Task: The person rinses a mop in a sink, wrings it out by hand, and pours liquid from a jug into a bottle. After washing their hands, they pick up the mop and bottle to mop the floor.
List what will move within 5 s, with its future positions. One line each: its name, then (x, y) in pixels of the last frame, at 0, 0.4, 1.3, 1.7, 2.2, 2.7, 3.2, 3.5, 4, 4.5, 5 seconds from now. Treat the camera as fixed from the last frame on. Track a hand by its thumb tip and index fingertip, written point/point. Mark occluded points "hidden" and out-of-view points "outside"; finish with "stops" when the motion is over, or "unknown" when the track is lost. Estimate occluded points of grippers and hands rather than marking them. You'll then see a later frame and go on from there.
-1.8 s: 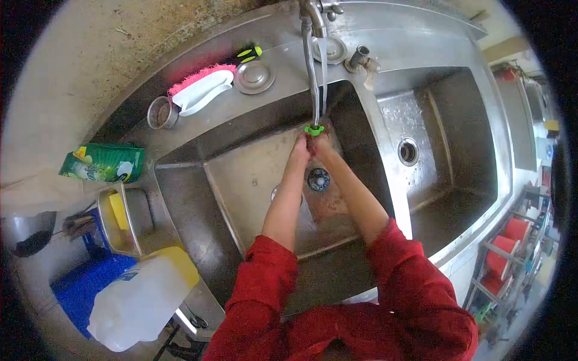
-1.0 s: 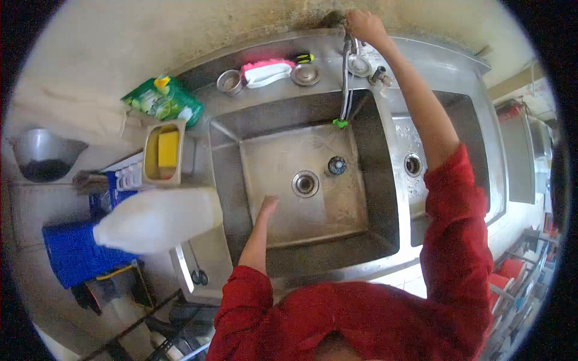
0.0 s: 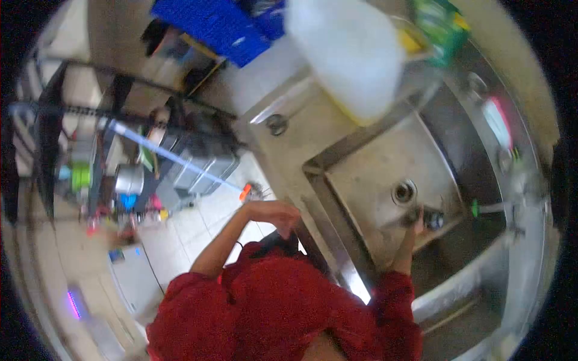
dark plastic bottle: (432, 219) (428, 218) (210, 334) outside outside outside outside outside outside hidden hidden
string mop with blue handle and orange clamp: (181, 162) (181, 162) (184, 174) (242, 286) outside outside outside outside outside hidden hidden
left hand: (294, 215)/(296, 222) (198, 197)/(199, 195) (186, 166)/(186, 165) (241, 307)/(240, 299) outside outside outside outside outside unknown
right hand: (417, 207)/(433, 208) (426, 210)/(442, 214) (197, 321)/(209, 331) outside outside outside outside outside outside unknown

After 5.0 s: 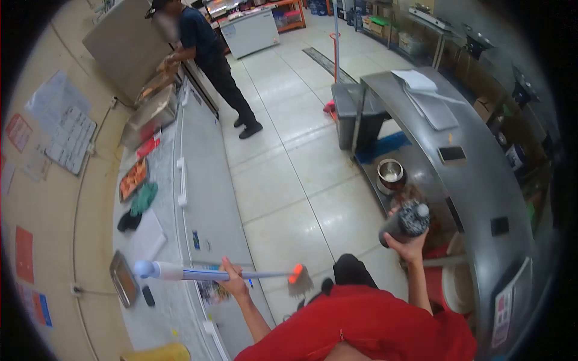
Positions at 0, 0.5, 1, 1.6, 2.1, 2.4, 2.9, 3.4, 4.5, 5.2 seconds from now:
dark plastic bottle: (406, 224) (312, 53) (286, 24) (296, 1) outside outside outside (357, 0) (373, 7) (353, 2)
string mop with blue handle and orange clamp: (230, 275) (212, 109) (230, 46) (258, 17) (275, 6) (291, 1) outside outside (377, 0) (368, 4)
left hand: (223, 257)/(233, 272) (211, 99)/(213, 106) (230, 43)/(231, 46) (251, 12)/(252, 14) (271, 1)/(271, 2) outside outside outside outside (370, 6)/(368, 5)
right hand: (386, 232)/(402, 213) (315, 79)/(331, 71) (289, 43)/(298, 38) (297, 12)/(303, 11) (309, 5)/(314, 3) (320, 5)/(326, 4) (334, 1)/(339, 1) (356, 5)/(360, 6) (373, 12)/(374, 13) (353, 6)/(352, 6)

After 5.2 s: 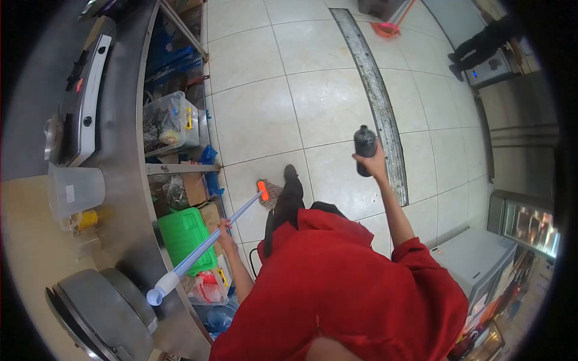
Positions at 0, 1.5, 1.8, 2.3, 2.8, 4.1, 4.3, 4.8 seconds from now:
dark plastic bottle: (365, 149) outside outside outside hidden hidden hidden hidden
string mop with blue handle and orange clamp: (219, 232) outside outside (286, 316) (341, 178) (319, 22) (302, 18) (367, 15)
left hand: (220, 217)/(224, 225) outside outside (286, 289)/(283, 288) (318, 167)/(310, 166) (311, 43)/(311, 42) (295, 41)/(293, 41) (374, 38)/(371, 37)
right hand: (354, 153)/(366, 137) (189, 360)/(173, 355) (185, 357)/(168, 349) outside (478, 248)/(474, 249) (363, 2)/(366, 10) outside outside/(400, 1)

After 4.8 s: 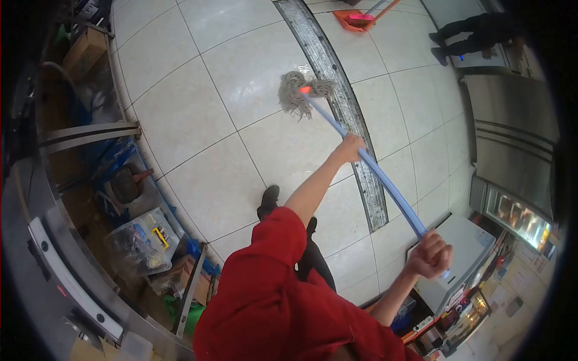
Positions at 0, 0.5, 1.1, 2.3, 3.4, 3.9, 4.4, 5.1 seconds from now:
string mop with blue handle and orange clamp: (363, 153) (326, 174) (371, 148) (263, 171) (225, 195) (315, 201) (264, 236) (406, 201)
left hand: (364, 153)/(359, 150) (310, 161)/(307, 163) (357, 147)/(357, 145) (250, 157)/(248, 160) (230, 180)/(226, 186) (335, 184)/(326, 188) (250, 217)/(250, 220) (392, 191)/(392, 188)
right hand: (445, 250)/(433, 258) (425, 225)/(420, 234) (418, 226)/(412, 233) (331, 195)/(331, 204) (316, 205)/(315, 213) (394, 331)/(390, 336) (335, 260)/(338, 262) (473, 271)/(465, 279)

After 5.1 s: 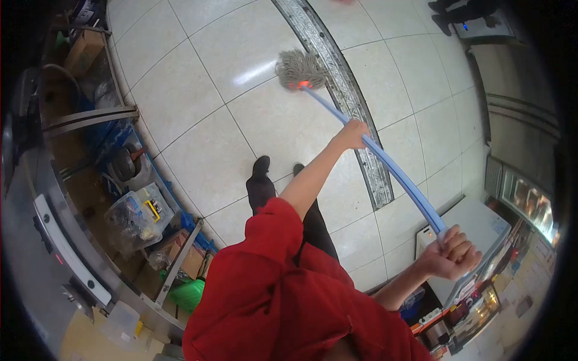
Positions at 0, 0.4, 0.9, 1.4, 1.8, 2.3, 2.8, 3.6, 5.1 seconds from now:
string mop with blue handle and orange clamp: (369, 143) (297, 174) (408, 193) (370, 148) (402, 177) (356, 170) (342, 183) (188, 245) (298, 271)
left hand: (366, 142)/(366, 138) (282, 164)/(278, 167) (392, 187)/(391, 184) (353, 141)/(353, 139) (385, 180)/(386, 178) (344, 168)/(343, 168) (345, 165)/(332, 171) (202, 222)/(201, 224) (303, 243)/(301, 242)
right hand: (474, 246)/(461, 259) (401, 188)/(396, 200) (468, 283)/(462, 289) (412, 240)/(400, 242) (458, 274)/(449, 279) (457, 213)/(451, 222) (459, 249)/(453, 256) (211, 283)/(223, 287) (367, 329)/(368, 325)

